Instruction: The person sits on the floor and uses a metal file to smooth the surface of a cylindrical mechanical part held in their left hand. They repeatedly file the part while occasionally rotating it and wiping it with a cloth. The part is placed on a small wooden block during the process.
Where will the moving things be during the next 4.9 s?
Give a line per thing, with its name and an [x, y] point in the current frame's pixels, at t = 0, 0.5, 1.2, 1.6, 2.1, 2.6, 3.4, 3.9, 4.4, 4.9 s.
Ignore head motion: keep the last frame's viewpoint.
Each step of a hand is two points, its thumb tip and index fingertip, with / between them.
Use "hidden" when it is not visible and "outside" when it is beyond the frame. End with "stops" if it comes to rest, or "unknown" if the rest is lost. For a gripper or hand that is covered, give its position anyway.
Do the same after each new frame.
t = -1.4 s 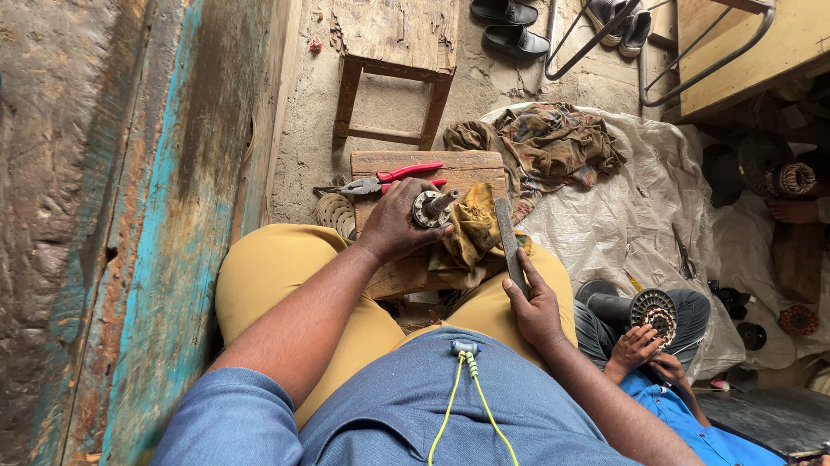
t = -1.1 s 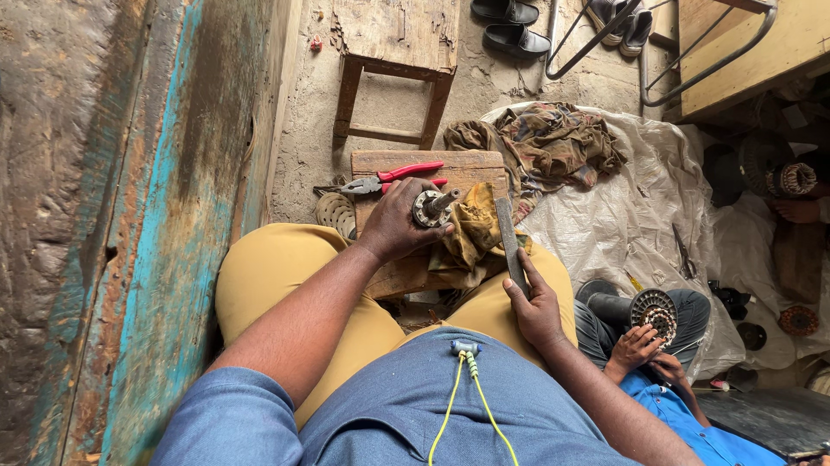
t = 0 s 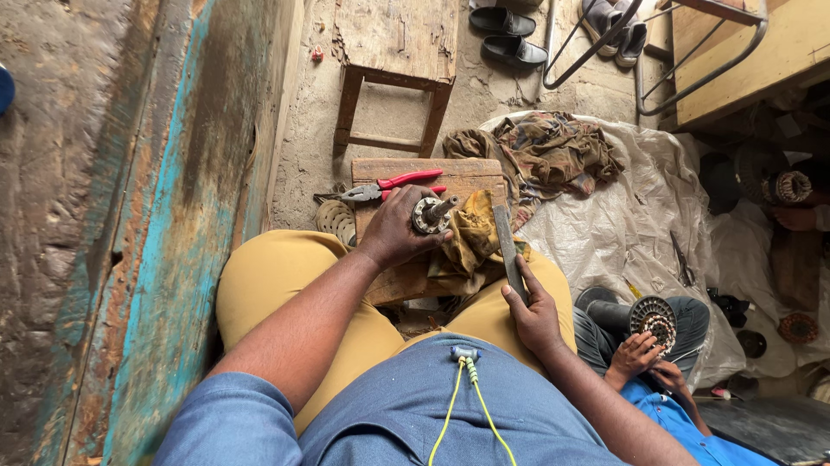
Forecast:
cylindrical metal rotor with bearing and shaft: [431, 216] [432, 216] [429, 203] [427, 200] [421, 208] stops
left hand: [449, 238]/[433, 199] [453, 238]/[436, 195] [445, 229]/[427, 184] [446, 220]/[402, 165] [438, 233]/[399, 174] [443, 232]/[416, 198] stops

